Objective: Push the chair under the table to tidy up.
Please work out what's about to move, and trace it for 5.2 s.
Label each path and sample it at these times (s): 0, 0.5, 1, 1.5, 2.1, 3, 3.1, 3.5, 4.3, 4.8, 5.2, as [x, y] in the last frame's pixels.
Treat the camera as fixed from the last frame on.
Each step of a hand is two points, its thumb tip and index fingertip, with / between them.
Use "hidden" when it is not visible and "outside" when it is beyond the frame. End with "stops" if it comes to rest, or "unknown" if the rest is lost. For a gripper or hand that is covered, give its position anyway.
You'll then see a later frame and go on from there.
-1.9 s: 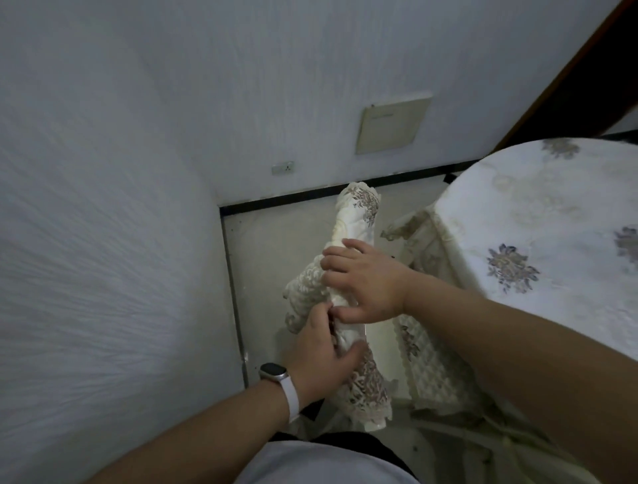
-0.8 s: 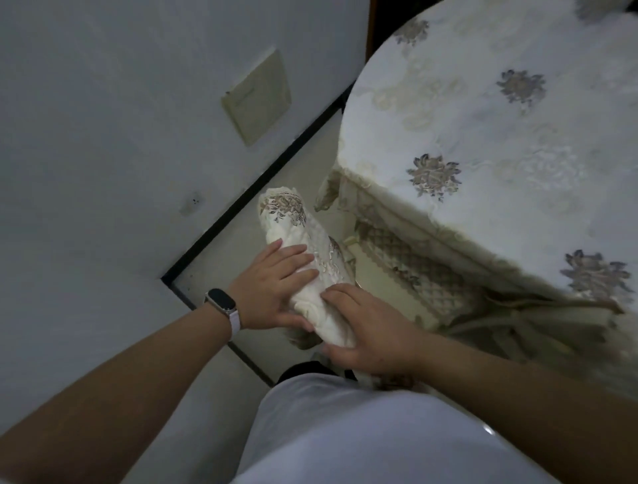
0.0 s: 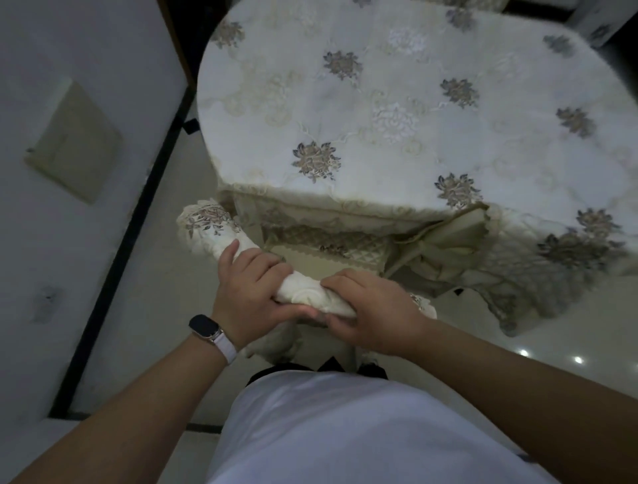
dining chair with cream quilted cover: [304, 291] [322, 260] [321, 238] [331, 225] [334, 221] [326, 231] stops
dining chair with cream quilted cover: [533, 264] [533, 264] [533, 264] [533, 264] [533, 264] [533, 264] [533, 264] [533, 264] outside [617, 246] [606, 249]
left hand: [318, 304]/[285, 270] [336, 267]/[304, 238] [316, 235]/[299, 212] [332, 219]/[316, 202] [333, 215]/[318, 200] [498, 248]/[493, 225] [531, 248]/[527, 225] [602, 263]/[599, 236] [611, 248]/[585, 231] [608, 245]/[570, 229] [602, 249]/[570, 232]
right hand: [325, 314]/[324, 282] [349, 269]/[368, 257] [354, 240]/[370, 229] [369, 218]/[381, 207] [372, 216]/[386, 207] [542, 247]/[554, 227] [570, 255]/[581, 235] [632, 269]/[637, 243] [631, 254]/[622, 241] [637, 253]/[630, 237] [636, 250]/[632, 239]

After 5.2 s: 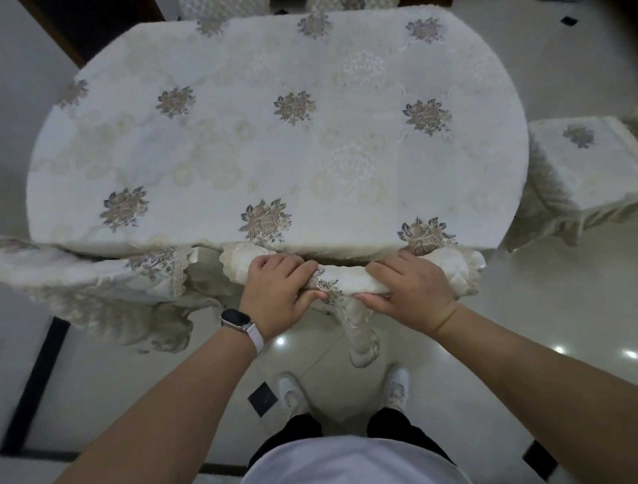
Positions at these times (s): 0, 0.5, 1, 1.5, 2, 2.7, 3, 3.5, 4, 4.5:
dining chair with cream quilted cover: [344, 283] [324, 280] [330, 277] [346, 277] [346, 277] hidden hidden hidden hidden hidden
left hand: [324, 287]/[310, 266] [297, 281]/[285, 263] [272, 289]/[273, 265] [144, 315]/[146, 287] [26, 349]/[25, 324] outside outside outside outside outside
right hand: [356, 286]/[373, 268] [326, 281]/[345, 264] [330, 286]/[347, 266] [215, 314]/[220, 277] [80, 324]/[89, 290] outside outside outside outside outside

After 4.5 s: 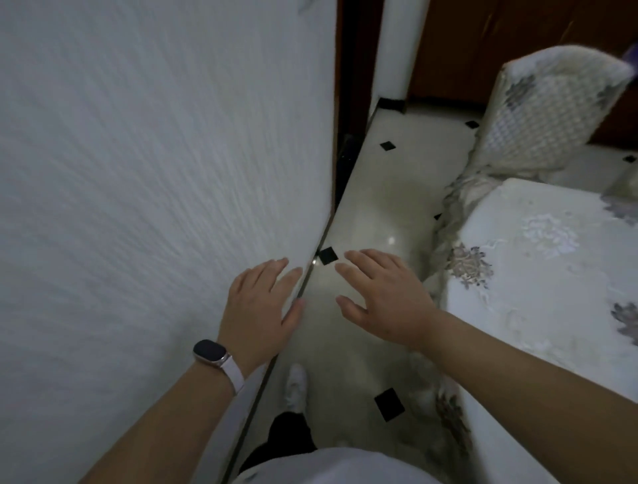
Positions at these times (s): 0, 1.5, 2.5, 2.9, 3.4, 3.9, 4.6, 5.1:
left hand: [298, 297]/[295, 272] [436, 73]/[436, 71] [468, 22]/[472, 23] outside outside outside outside outside
right hand: [342, 299]/[344, 269] [470, 71]/[475, 71] [487, 24]/[495, 27] outside outside outside outside outside

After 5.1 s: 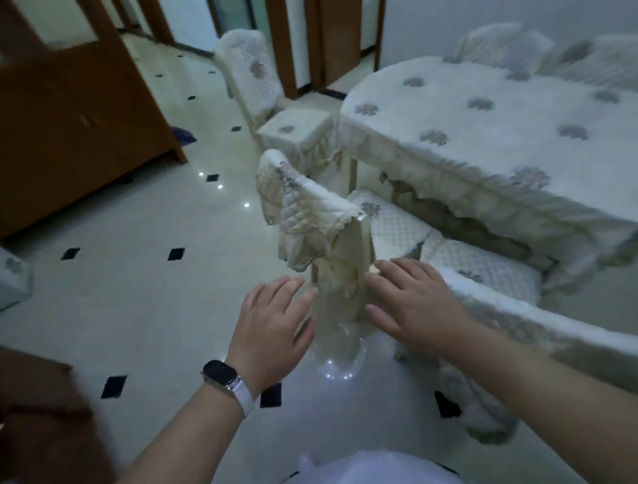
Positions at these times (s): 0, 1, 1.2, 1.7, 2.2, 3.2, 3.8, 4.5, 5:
dining chair with cream quilted cover: [528, 344] [528, 344] [528, 344] [546, 333] [545, 309] [532, 232] [531, 216] [531, 211] [526, 217]
left hand: [309, 317]/[309, 293] [531, 339]/[525, 313] [550, 329]/[539, 301] [553, 328]/[526, 305] [551, 291]/[533, 281] [535, 204]/[525, 200] [541, 181]/[531, 179] [538, 169]/[533, 168] [540, 171]/[533, 172]
right hand: [371, 307]/[375, 280] [615, 398]/[633, 379] outside [603, 353]/[604, 336] [597, 314]/[608, 305] [572, 221]/[585, 224] [573, 197]/[591, 198] [568, 186]/[584, 189] [568, 191]/[583, 193]

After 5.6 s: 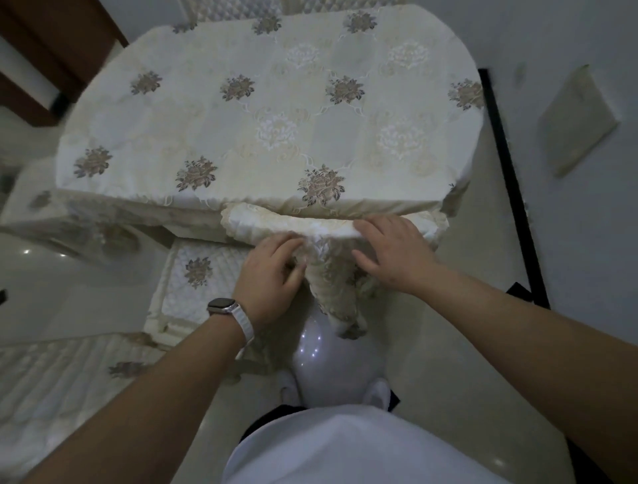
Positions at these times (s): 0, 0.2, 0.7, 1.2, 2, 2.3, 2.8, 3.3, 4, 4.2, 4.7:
dining chair with cream quilted cover: [329, 245] [328, 259] stops
dining chair with cream quilted cover: [65, 394] [65, 394] [65, 394] [65, 394] [65, 394] [65, 394] [65, 394] [71, 403] [72, 399] [72, 395] [97, 327]
left hand: [302, 267]/[300, 244] [283, 294]/[281, 268] [108, 452]/[107, 413] outside outside outside outside outside outside outside outside
right hand: [356, 252]/[361, 228] [342, 270]/[343, 243] [187, 408]/[181, 379] outside outside outside outside outside outside outside outside/[25, 343]

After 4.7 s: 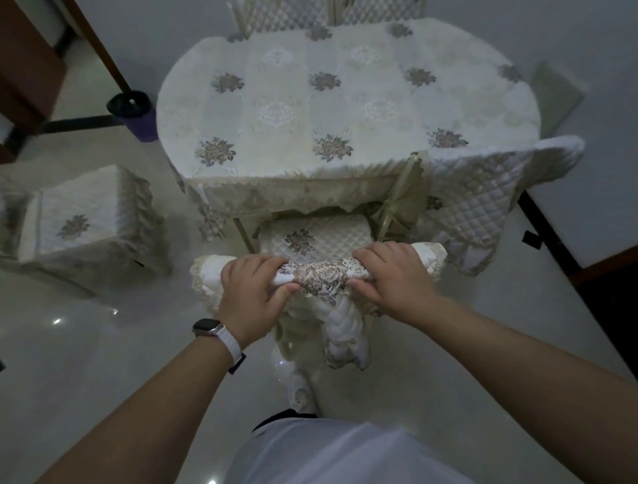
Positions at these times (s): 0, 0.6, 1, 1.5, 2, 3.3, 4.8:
dining chair with cream quilted cover: [321, 279] [305, 224] [293, 209] [307, 209] [321, 200] [323, 177] [182, 208]
left hand: [295, 280]/[283, 266] [275, 216]/[267, 207] [261, 197]/[254, 190] [283, 202]/[274, 196] [302, 196]/[292, 192] [306, 180]/[296, 175] outside
right hand: [349, 278]/[360, 259] [324, 217]/[339, 204] [309, 200]/[326, 189] [327, 198]/[338, 186] [342, 192]/[351, 183] [342, 174]/[351, 169] [34, 228]/[26, 213]

